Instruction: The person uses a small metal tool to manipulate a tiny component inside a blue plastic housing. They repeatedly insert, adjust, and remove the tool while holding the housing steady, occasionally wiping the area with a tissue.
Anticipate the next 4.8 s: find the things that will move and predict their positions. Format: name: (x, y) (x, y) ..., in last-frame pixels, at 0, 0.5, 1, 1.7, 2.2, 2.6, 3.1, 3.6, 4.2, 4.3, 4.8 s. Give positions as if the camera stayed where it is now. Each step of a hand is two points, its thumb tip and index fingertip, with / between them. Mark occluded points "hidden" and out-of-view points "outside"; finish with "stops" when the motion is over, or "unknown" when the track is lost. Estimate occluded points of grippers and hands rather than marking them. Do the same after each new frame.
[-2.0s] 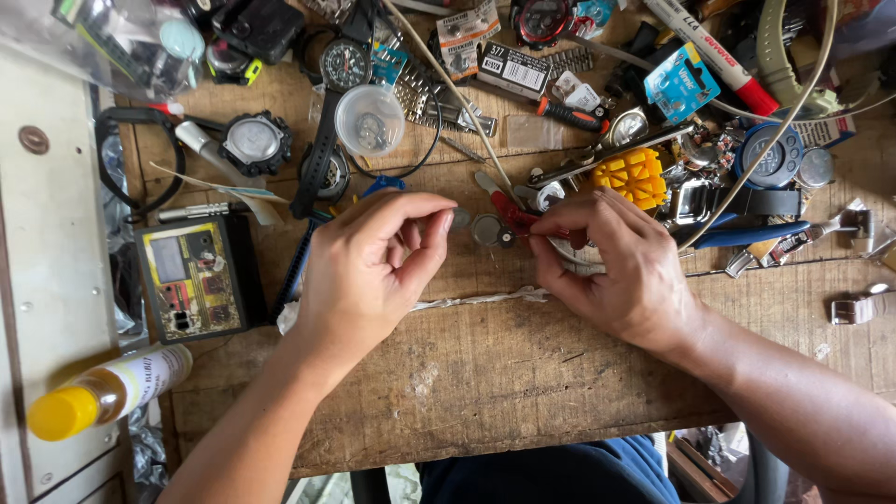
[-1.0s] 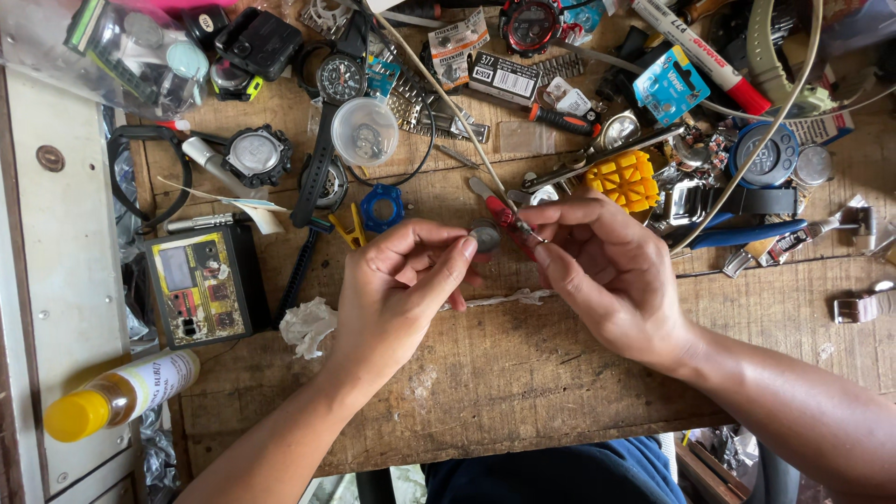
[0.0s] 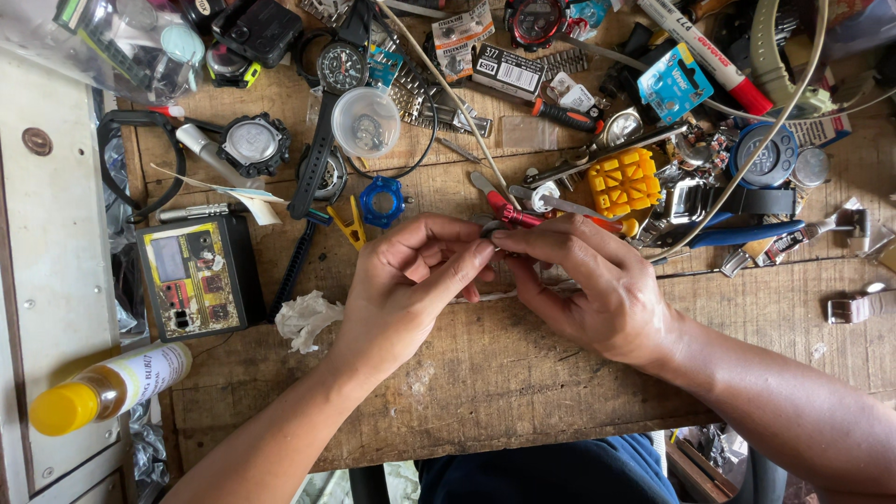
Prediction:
small round blue watch dial: (491, 231) (490, 240) (499, 247) (513, 246) (502, 248) (500, 248) (497, 251) (496, 252) (444, 201) stops
left hand: (486, 259)/(490, 247) (483, 262)/(482, 256) (495, 274)/(491, 259) (500, 272)/(508, 236) (494, 275)/(500, 238) (493, 265)/(497, 238) (494, 268)/(498, 241) (498, 266)/(496, 230) (451, 220)/(446, 188) stops
right hand: (513, 263)/(507, 236) (517, 273)/(543, 255) (521, 274)/(526, 229) (527, 264)/(535, 248) (517, 267)/(523, 244) (526, 257)/(531, 233) (519, 266)/(521, 242) (521, 270)/(523, 236) (577, 220)/(574, 217) (604, 206)/(598, 208) (591, 219)/(598, 200)

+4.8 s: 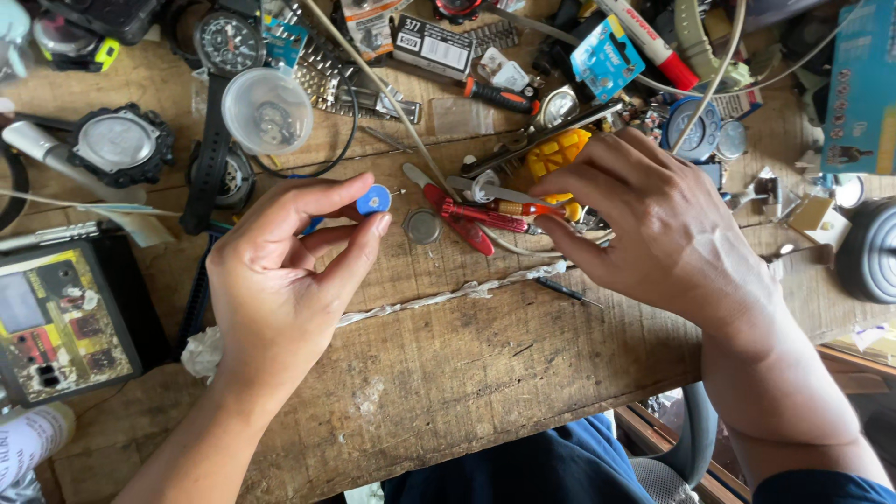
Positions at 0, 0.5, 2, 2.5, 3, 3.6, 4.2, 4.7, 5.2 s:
small round blue watch dial: (374, 200) (375, 203) (367, 207) (341, 195) (305, 177) (295, 178) (297, 182) (304, 186) (363, 214)
curved metal tweezers: (521, 197) (515, 193) (473, 254) (459, 264) (468, 247) (403, 206) (387, 216) (401, 242) (455, 280)
left hand: (382, 225)/(369, 187) (384, 227)/(373, 187) (380, 224)/(366, 190) (355, 212)/(336, 180) (327, 195)/(297, 162) (316, 194)/(284, 163) (315, 195)/(288, 168) (324, 198)/(296, 174) (375, 226)/(366, 202)
right hand: (532, 212)/(538, 191) (534, 200)/(542, 187) (478, 261)/(477, 249) (468, 260)/(461, 254) (478, 244)/(471, 235) (420, 195)/(414, 180) (401, 197)/(384, 187) (424, 224)/(408, 214) (469, 267)/(464, 258)

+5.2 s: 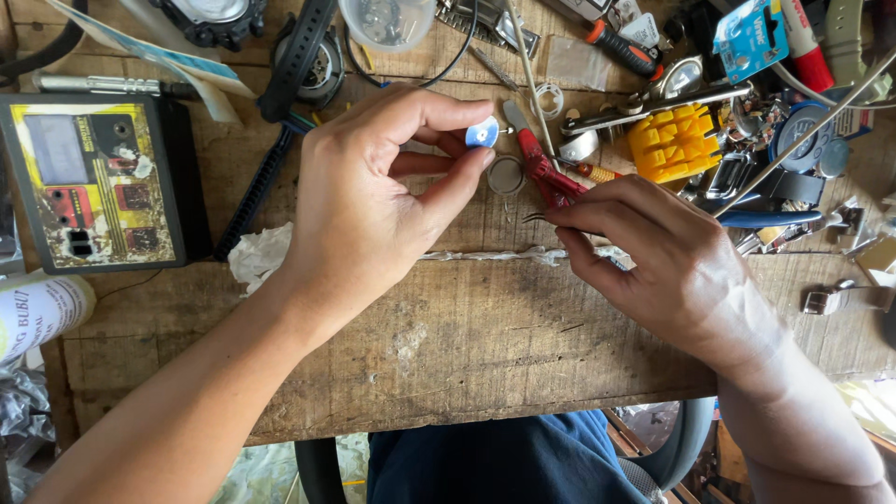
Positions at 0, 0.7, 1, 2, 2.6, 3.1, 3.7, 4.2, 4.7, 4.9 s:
curved metal tweezers: (577, 227) (573, 228) (569, 221) (571, 230) (567, 224) (569, 220) (563, 221) (551, 219) (542, 220) (540, 218)
right hand: (557, 224)/(558, 213) (547, 234)/(549, 220) (547, 242)/(540, 216) (547, 245)/(535, 222) (544, 250)/(534, 220) (550, 237)/(535, 216) (559, 227)/(535, 214) (565, 215)/(534, 216) (555, 213)/(528, 214) (558, 209)/(526, 213)

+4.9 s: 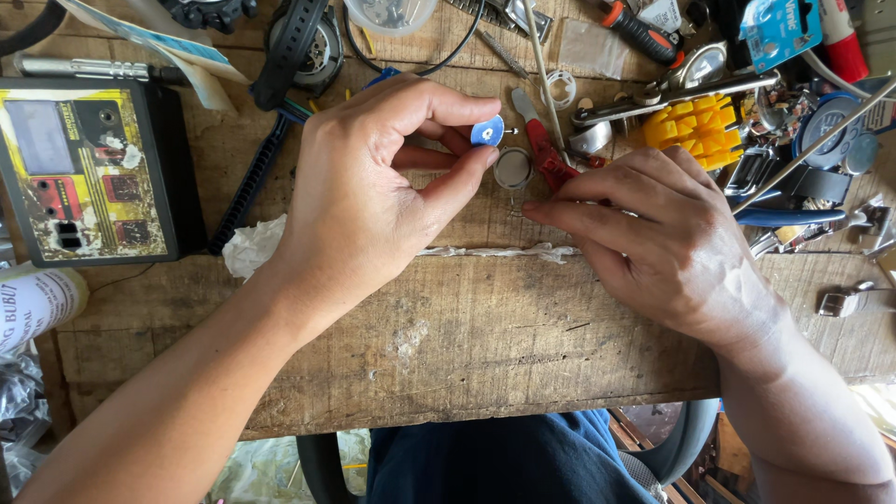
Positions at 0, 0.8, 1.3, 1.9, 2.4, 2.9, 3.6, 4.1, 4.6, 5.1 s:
small round blue watch dial: (487, 133) (489, 136) (510, 197) (522, 228) stops
curved metal tweezers: (549, 214) (553, 215) (569, 214) (558, 236) (554, 237) (554, 235) stops
left hand: (492, 151)/(497, 120) (492, 157)/(499, 123) (514, 225)/(528, 193) (524, 256)/(535, 231) (524, 254)/(535, 227) (521, 253)/(532, 226) stops
right hand: (568, 205)/(534, 208) (567, 213)/(538, 207) (603, 203)/(574, 200) (588, 225)/(557, 223) (582, 226)/(552, 223) (579, 222)/(551, 220) stops

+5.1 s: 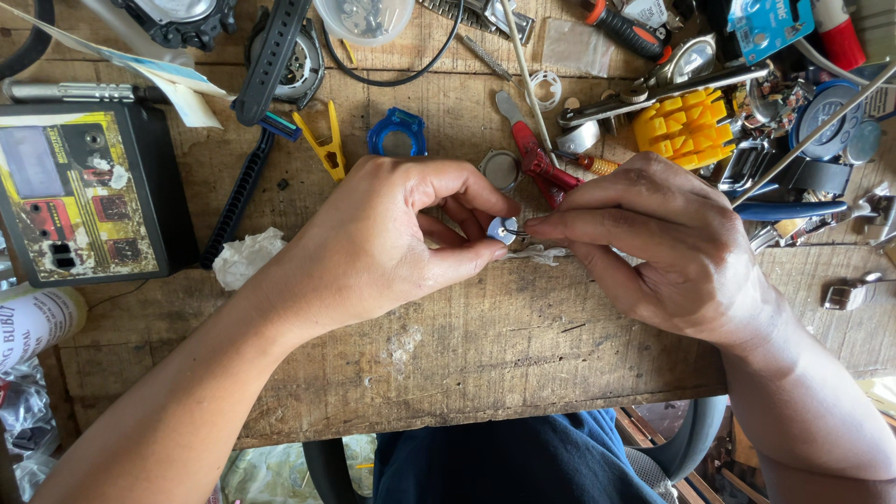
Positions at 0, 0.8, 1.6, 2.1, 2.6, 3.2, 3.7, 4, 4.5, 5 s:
curved metal tweezers: (538, 235) (537, 234) (536, 233) (535, 234) (535, 233) (537, 234) (592, 213) (586, 211) (579, 219) (582, 209)
left hand: (506, 258)/(513, 233) (504, 256)/(514, 231) (507, 256)/(517, 232) (504, 256)/(514, 231) (507, 257)/(514, 233) (508, 255)/(515, 230) (511, 253)/(523, 222) (519, 252)/(531, 213) stops
right hand: (564, 224)/(535, 222) (563, 226)/(534, 224) (563, 225)/(538, 224) (565, 222)/(538, 224) (562, 224)/(537, 222) (563, 226)/(540, 224) (580, 229)/(578, 196) (582, 223)/(571, 201) (566, 228)/(557, 213) (575, 221)/(570, 204)

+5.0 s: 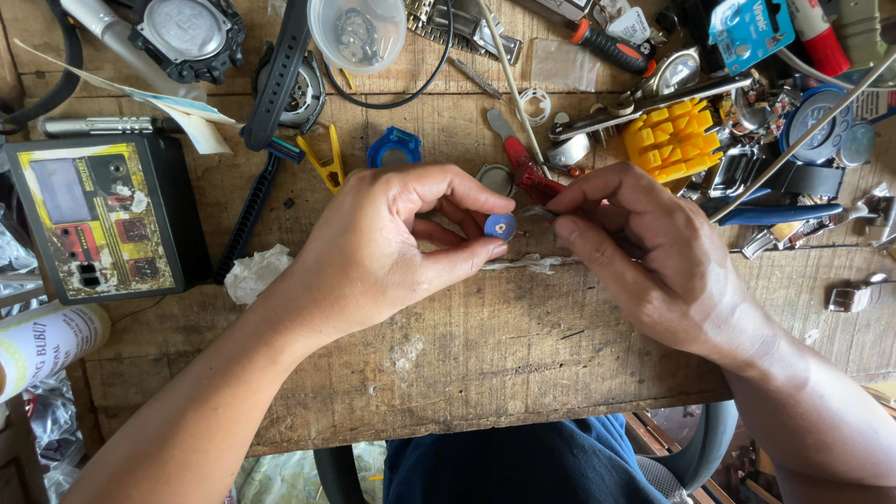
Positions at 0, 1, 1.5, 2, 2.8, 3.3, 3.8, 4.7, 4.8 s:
small round blue watch dial: (500, 227) (484, 203) (485, 205) (487, 204) (528, 248) (523, 247) (529, 287) (540, 356) (541, 357)
curved metal tweezers: (571, 217) (567, 262) (563, 269) (569, 262) (515, 304) (466, 327) (504, 320) (481, 345) (480, 344)
left hand: (505, 257)/(515, 219) (493, 226)/(500, 195) (493, 226)/(500, 195) (494, 229)/(501, 193) (532, 285)/(532, 239) (520, 268)/(532, 234) (542, 322)/(532, 305) (531, 364)/(493, 347) (530, 364)/(489, 347)
right hand: (564, 229)/(559, 213) (541, 266)/(538, 248) (535, 267)/(537, 257) (548, 266)/(551, 249) (526, 315)/(528, 289) (480, 331)/(484, 311) (530, 313)/(525, 300) (532, 343)/(494, 325) (532, 343)/(494, 325)

